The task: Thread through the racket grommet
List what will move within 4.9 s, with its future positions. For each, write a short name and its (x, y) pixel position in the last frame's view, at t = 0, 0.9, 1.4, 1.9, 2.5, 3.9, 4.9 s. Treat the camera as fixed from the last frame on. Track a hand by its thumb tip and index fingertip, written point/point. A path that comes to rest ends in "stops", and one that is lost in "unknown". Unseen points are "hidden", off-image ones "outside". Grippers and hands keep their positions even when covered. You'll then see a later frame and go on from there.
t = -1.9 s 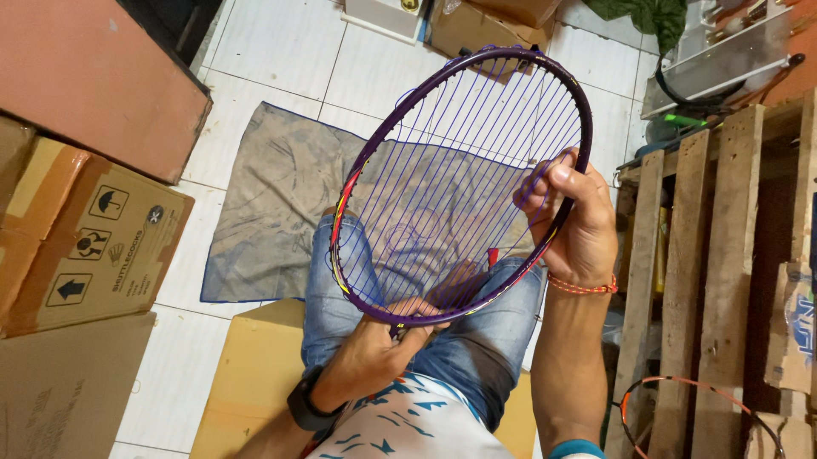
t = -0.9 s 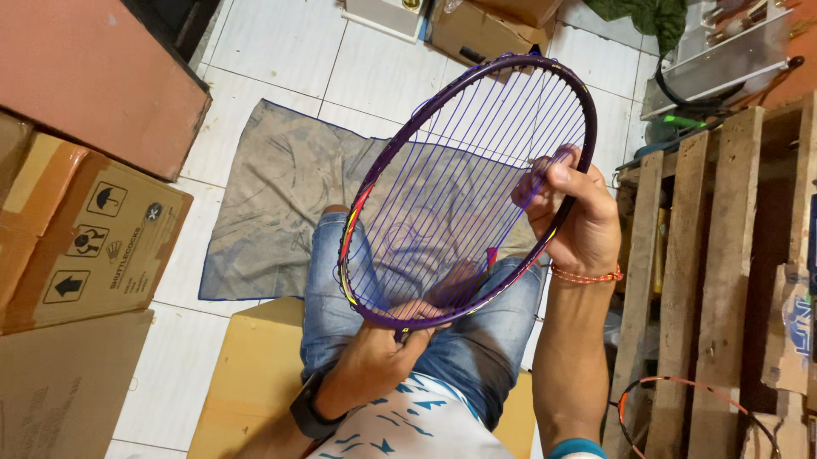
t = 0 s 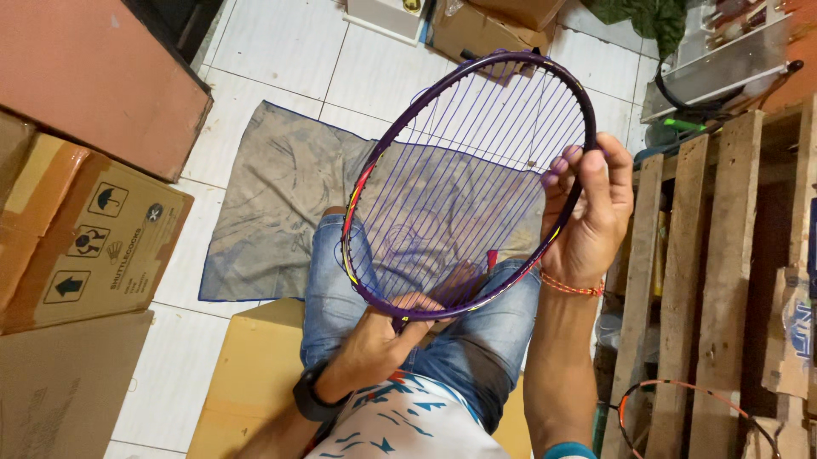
purple badminton racket: (465, 196) (448, 191) (449, 191) (444, 160) (437, 157) (370, 123) (349, 124)
purple racket string: (521, 191) (520, 182) (514, 186) (480, 182) (467, 194) (426, 202) (403, 212)
left hand: (434, 315)/(445, 320) (425, 315)/(436, 320) (424, 306)/(442, 292) (438, 265)/(447, 300) (426, 272)/(439, 294) (387, 242)/(410, 234) (373, 242)/(396, 231)
right hand: (592, 159)/(602, 143) (597, 146)/(614, 138) (572, 147)/(581, 151) (503, 194)/(503, 186) (475, 229)/(471, 222) (486, 218)/(485, 220) (459, 243)/(460, 256)

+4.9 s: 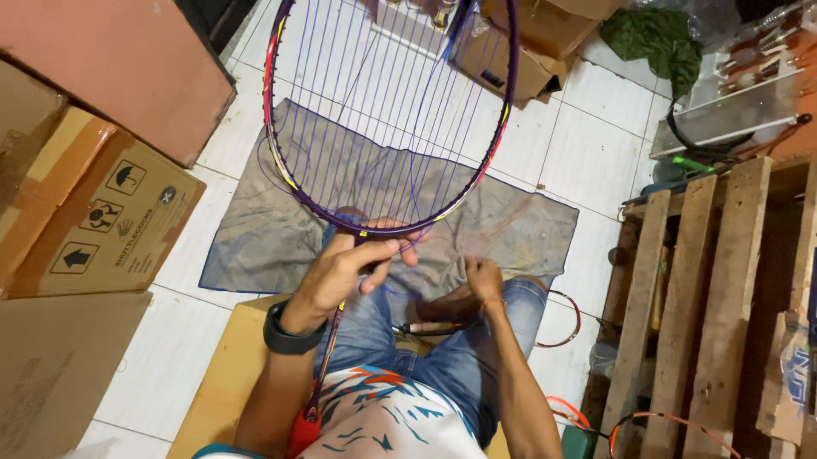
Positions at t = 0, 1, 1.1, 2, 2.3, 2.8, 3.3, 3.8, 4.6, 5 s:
purple badminton racket: (387, 128) (439, 141) (436, 141) (418, 131) (414, 131) (443, 138) (422, 139) (412, 135) (461, 175) (458, 170)
purple racket string: (419, 219) (452, 216) (450, 215) (438, 207) (435, 209) (456, 212) (439, 213) (422, 222) (467, 251) (461, 245)
left hand: (397, 243)/(418, 235) (431, 250)/(447, 259) (431, 250)/(441, 269) (440, 243)/(441, 270) (428, 235)/(438, 258) (431, 245)/(437, 260) (420, 241)/(427, 262) (413, 245)/(431, 249) (442, 270)/(453, 276) (439, 272)/(453, 276)
right hand: (467, 257)/(466, 269) (491, 244)/(484, 273) (474, 241)/(477, 273) (465, 233)/(465, 259) (469, 251)/(471, 277) (505, 232)/(466, 238) (470, 246)/(474, 229) (456, 278)/(456, 285) (449, 272)/(447, 266) (474, 265)/(474, 294)

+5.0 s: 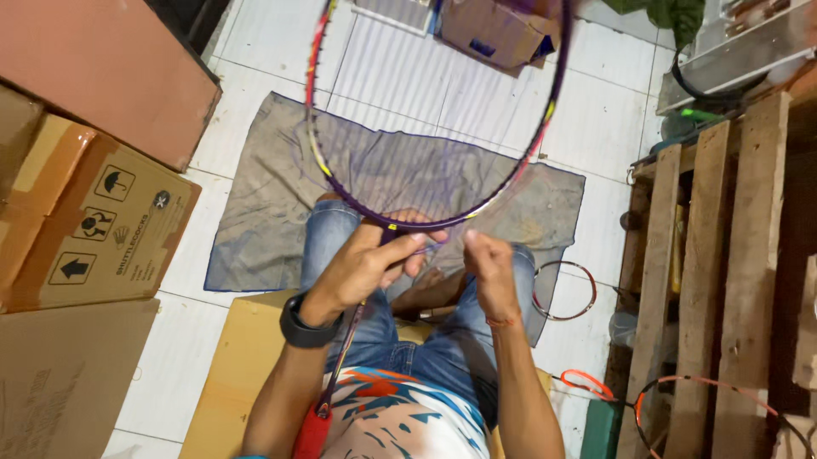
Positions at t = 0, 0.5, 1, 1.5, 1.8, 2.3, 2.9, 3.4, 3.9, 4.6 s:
purple badminton racket: (430, 121) (451, 96) (439, 83) (409, 70) (437, 70) (439, 69) (392, 68) (413, 73) (409, 75) (401, 74)
purple racket string: (449, 210) (470, 182) (461, 168) (446, 173) (459, 171) (459, 160) (441, 184) (448, 181) (439, 178) (446, 186)
left hand: (421, 236)/(439, 240) (438, 220)/(450, 230) (432, 206)/(446, 213) (410, 196)/(424, 203) (429, 202)/(443, 213) (432, 198)/(443, 206) (412, 192)/(417, 229) (414, 202)/(422, 230) (407, 194)/(409, 210) (402, 200)/(408, 200)
right hand: (469, 233)/(472, 264) (491, 209)/(477, 244) (513, 215)/(507, 192) (467, 226)/(472, 235) (482, 206)/(471, 235) (497, 183)/(473, 203) (490, 213)/(492, 198) (448, 205)/(433, 217) (422, 227)/(415, 244) (401, 284)/(410, 269)

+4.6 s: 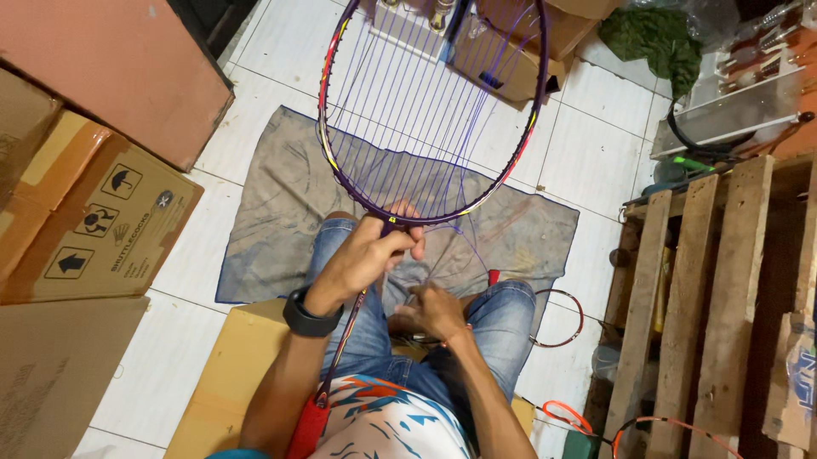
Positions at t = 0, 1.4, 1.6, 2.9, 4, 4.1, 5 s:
purple badminton racket: (425, 122) (400, 117) (409, 122) (485, 145) (581, 149) (555, 150) (564, 151)
purple racket string: (453, 222) (435, 223) (442, 227) (505, 214) (544, 219) (533, 218) (550, 196)
left hand: (415, 237)/(420, 238) (410, 226)/(428, 207) (413, 229)/(427, 219) (470, 260)/(469, 233) (489, 230)/(509, 193) (515, 250)/(531, 215) (420, 197)/(414, 126)
right hand: (399, 308)/(409, 294) (412, 314)/(423, 316) (443, 295)/(436, 285) (531, 226)/(499, 234) (601, 233)/(562, 241) (585, 236)/(547, 244) (597, 239)/(559, 241)

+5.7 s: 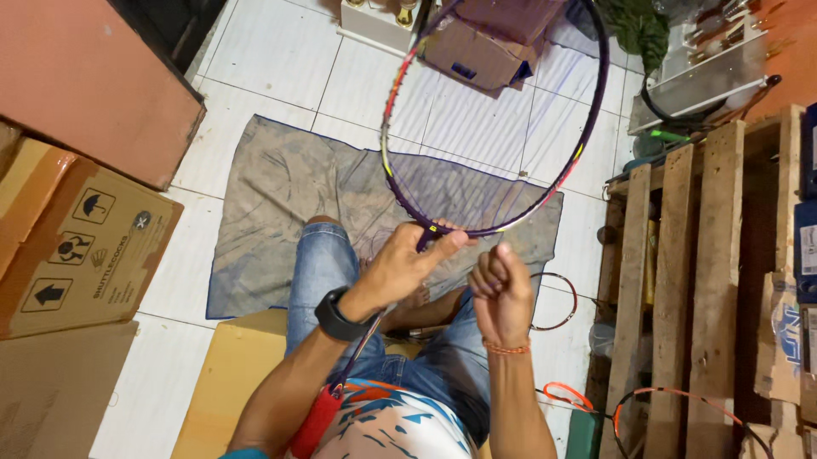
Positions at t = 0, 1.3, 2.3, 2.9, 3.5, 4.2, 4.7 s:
purple badminton racket: (483, 128) (439, 152) (429, 152) (445, 162) (450, 183) stops
purple racket string: (498, 179) (490, 237) (481, 235) (479, 227) (501, 211) (508, 203) (513, 200)
left hand: (469, 236)/(467, 247) (436, 264)/(450, 259) (421, 267)/(435, 261) (425, 276)/(438, 266) (421, 315)/(438, 310) (423, 323)/(432, 299) (426, 315)/(441, 306)
right hand: (504, 242)/(495, 279) (499, 265)/(496, 265) (490, 263)/(492, 263) (483, 251)/(473, 250) (534, 207)/(537, 220) (548, 191)/(540, 195) (580, 181)/(578, 171)

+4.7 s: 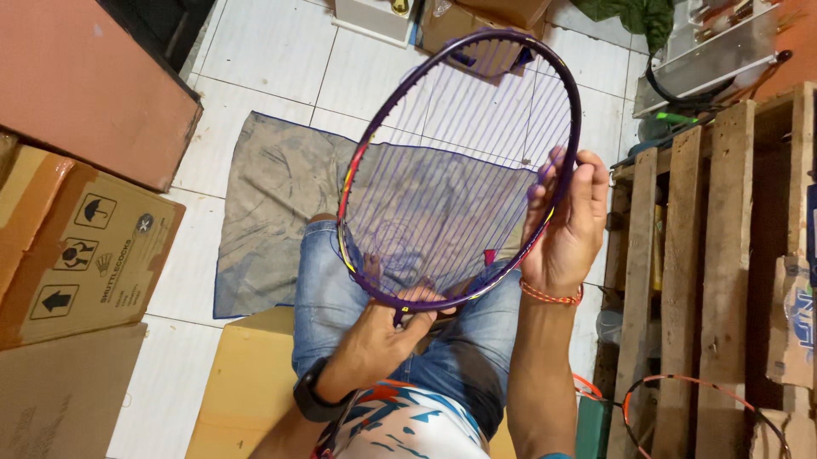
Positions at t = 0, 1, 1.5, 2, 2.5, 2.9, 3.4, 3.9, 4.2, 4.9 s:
purple badminton racket: (454, 181) (433, 173) (418, 164) (420, 169) (430, 177) (442, 162) (399, 149) (353, 127) (392, 143) (386, 169)
purple racket string: (517, 191) (496, 179) (474, 203) (473, 208) (480, 214) (485, 210) (465, 224) (432, 209) (442, 209) (431, 232)
left hand: (432, 313)/(447, 302) (424, 304)/(443, 304) (408, 289)/(422, 286) (414, 287)/(424, 290) (415, 290)/(419, 308) (424, 297)/(476, 269) (388, 251)/(439, 253) (381, 248)/(402, 239) (413, 251)/(405, 284) (398, 278)/(417, 272)
right hand: (586, 170)/(585, 159) (566, 163)/(575, 155) (486, 219)/(488, 208) (484, 233)/(482, 227) (483, 257)/(480, 252) (503, 247)/(498, 231) (622, 320)/(616, 272) (465, 247)/(462, 255) (484, 226)/(470, 251) (457, 249)/(461, 235)

